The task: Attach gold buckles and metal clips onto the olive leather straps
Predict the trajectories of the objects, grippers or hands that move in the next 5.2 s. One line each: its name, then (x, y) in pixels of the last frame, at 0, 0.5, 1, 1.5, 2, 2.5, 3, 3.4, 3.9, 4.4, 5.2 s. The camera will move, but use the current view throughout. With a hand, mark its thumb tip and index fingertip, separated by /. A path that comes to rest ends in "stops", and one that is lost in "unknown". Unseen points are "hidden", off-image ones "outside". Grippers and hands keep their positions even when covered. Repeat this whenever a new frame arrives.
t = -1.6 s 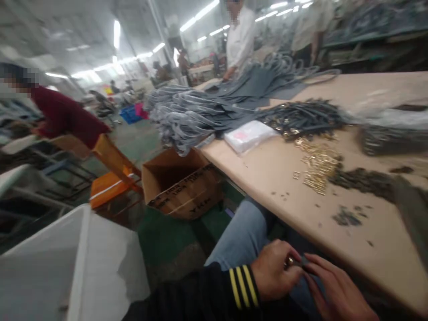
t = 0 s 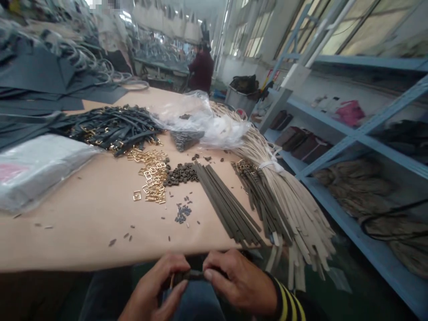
olive leather strap with gold buckle: (195, 276) (257, 187) hidden hidden hidden hidden hidden hidden hidden hidden hidden
olive leather strap: hidden hidden (229, 197) (190, 285) (187, 315) (212, 296) outside outside outside (191, 300) (192, 268)
left hand: (181, 285)/(189, 273) (166, 217)/(170, 209) (165, 218)/(169, 213) (161, 256)/(159, 283) (141, 274)/(134, 293) (157, 292)/(159, 290) (151, 285)/(147, 295) (165, 289)/(160, 309) (165, 304)/(169, 296) (157, 315)/(162, 314) (167, 260)/(172, 265)
right hand: (206, 276)/(203, 285) (248, 168)/(246, 168) (218, 175)/(219, 177) (175, 285)/(179, 283) (170, 301)/(166, 290) (194, 279)/(197, 298) (178, 316)/outside (166, 318)/(165, 317) (166, 306)/(167, 303) (173, 292)/(175, 289) (178, 256)/(183, 269)

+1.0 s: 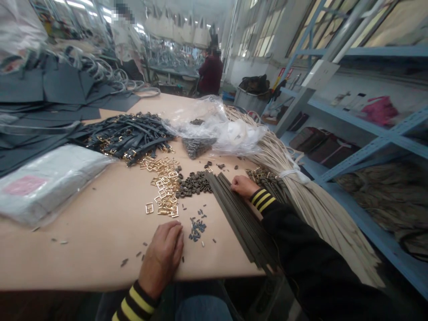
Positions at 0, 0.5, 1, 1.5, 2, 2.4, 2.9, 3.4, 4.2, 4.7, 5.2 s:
olive leather strap: (249, 210) outside outside outside outside outside outside outside (213, 302) (226, 261) (232, 273)
left hand: (181, 235)/(185, 229) (178, 286)/(176, 319) (157, 307)/outside outside/(175, 320) (168, 320)/outside outside outside outside (185, 290)/(190, 295) (185, 195)/(188, 199) (196, 218)/(197, 215)
right hand: (236, 185)/(236, 187) outside outside outside outside outside outside outside (197, 287)/(202, 302) (211, 244)/(211, 253) (215, 249)/(211, 252)

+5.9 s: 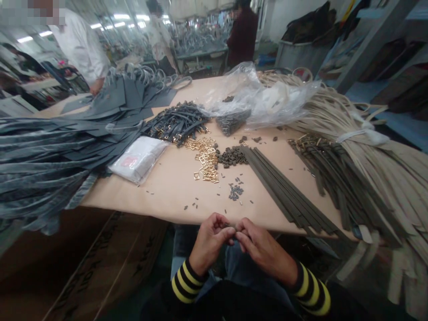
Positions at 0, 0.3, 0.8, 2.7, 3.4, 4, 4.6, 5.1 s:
olive leather strap: (245, 241) (240, 233) (254, 213) (247, 258) (258, 262) (259, 271) (260, 275) (247, 296)
gold buckle: (197, 176) (197, 176) (196, 176) (238, 249) (253, 247) (238, 257) (243, 263) (242, 269)
left hand: (237, 229)/(231, 228) (235, 220)/(234, 229) (200, 175)/(202, 175) (232, 256)/(234, 259) (238, 255)/(238, 263) (235, 252)/(233, 260) (239, 255)/(239, 266) (240, 256)/(237, 265)
right hand: (237, 231)/(238, 238) (232, 230)/(231, 232) (243, 202)/(244, 213) (232, 259)/(237, 260) (236, 255)/(242, 259) (250, 261)/(253, 269) (251, 267)/(254, 279) (242, 264)/(244, 267)

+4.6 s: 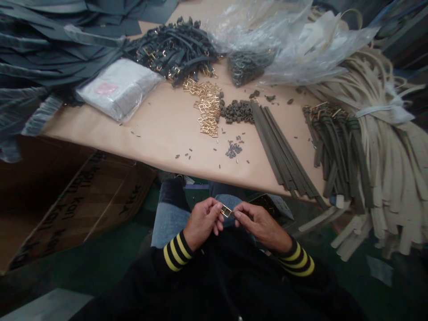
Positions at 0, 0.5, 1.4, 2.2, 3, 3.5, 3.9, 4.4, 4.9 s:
olive leather strap: (241, 220) (226, 234) (217, 245) (214, 248) (222, 248) (216, 248) (221, 251) stops
gold buckle: (226, 211) (224, 215) (228, 212) (226, 213) (225, 218) (225, 221) (228, 223) (229, 221) (225, 221)
left hand: (225, 204)/(223, 212) (226, 204)/(221, 211) (221, 204)/(218, 213) (227, 215)/(222, 213) (222, 217)/(227, 212) (226, 222)/(225, 225) (226, 223)/(231, 230) (226, 225)/(232, 232) (224, 222)/(226, 226)
right hand: (234, 214)/(234, 223) (226, 211)/(227, 214) (229, 211)/(231, 217) (227, 217)/(230, 221) (224, 217)/(225, 218) (223, 222)/(223, 222) (222, 222)/(226, 223) (223, 223)/(228, 221) (226, 221)/(226, 219)

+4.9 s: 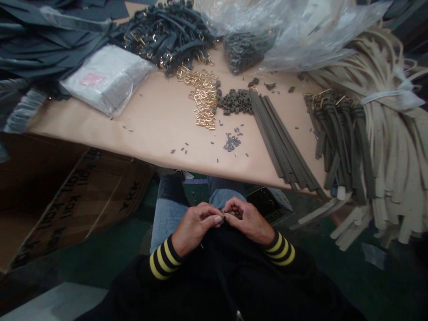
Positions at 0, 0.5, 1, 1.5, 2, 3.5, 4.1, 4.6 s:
olive leather strap: (218, 248) (217, 249) (216, 249) (215, 247) (213, 248) (217, 221) (242, 156) (235, 144)
gold buckle: (224, 217) (226, 218) (224, 216) (225, 212) (222, 216) (213, 214) (208, 169) hidden
left hand: (223, 217)/(225, 221) (225, 219)/(226, 221) (222, 215)/(218, 216) (219, 212)/(222, 218) (221, 207)/(221, 205) (226, 214)/(221, 215) (214, 166)/(211, 178) (209, 160)/(208, 172)
right hand: (225, 216)/(225, 214) (225, 218)/(226, 219) (224, 217)/(225, 216) (224, 213)/(228, 212) (229, 223)/(231, 224) (230, 219)/(226, 218) (227, 153)/(223, 149) (224, 111)/(224, 115)

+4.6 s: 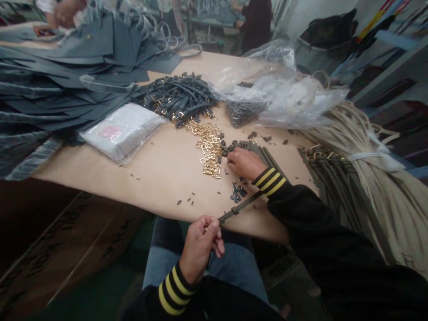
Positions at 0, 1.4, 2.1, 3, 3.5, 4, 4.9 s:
olive leather strap: (246, 202) (262, 210) (261, 209) (240, 197) (232, 222) (222, 252) (240, 288)
gold buckle: hidden hidden (230, 239) (223, 241) (210, 251) (197, 261) (217, 287)
small olive keeper loop: (235, 210) (245, 222) (243, 222) (229, 217) hidden hidden hidden
small olive keeper loop: (227, 157) (237, 241) (232, 239) (229, 238) hidden hidden hidden
left hand: (220, 220)/(218, 232) (234, 238)/(229, 246) (227, 236)/(230, 239) (229, 246)/(226, 248) unknown
right hand: (230, 163)/(230, 165) (241, 237)/(236, 237) (233, 242)/(229, 242) (242, 242)/(242, 248) unknown

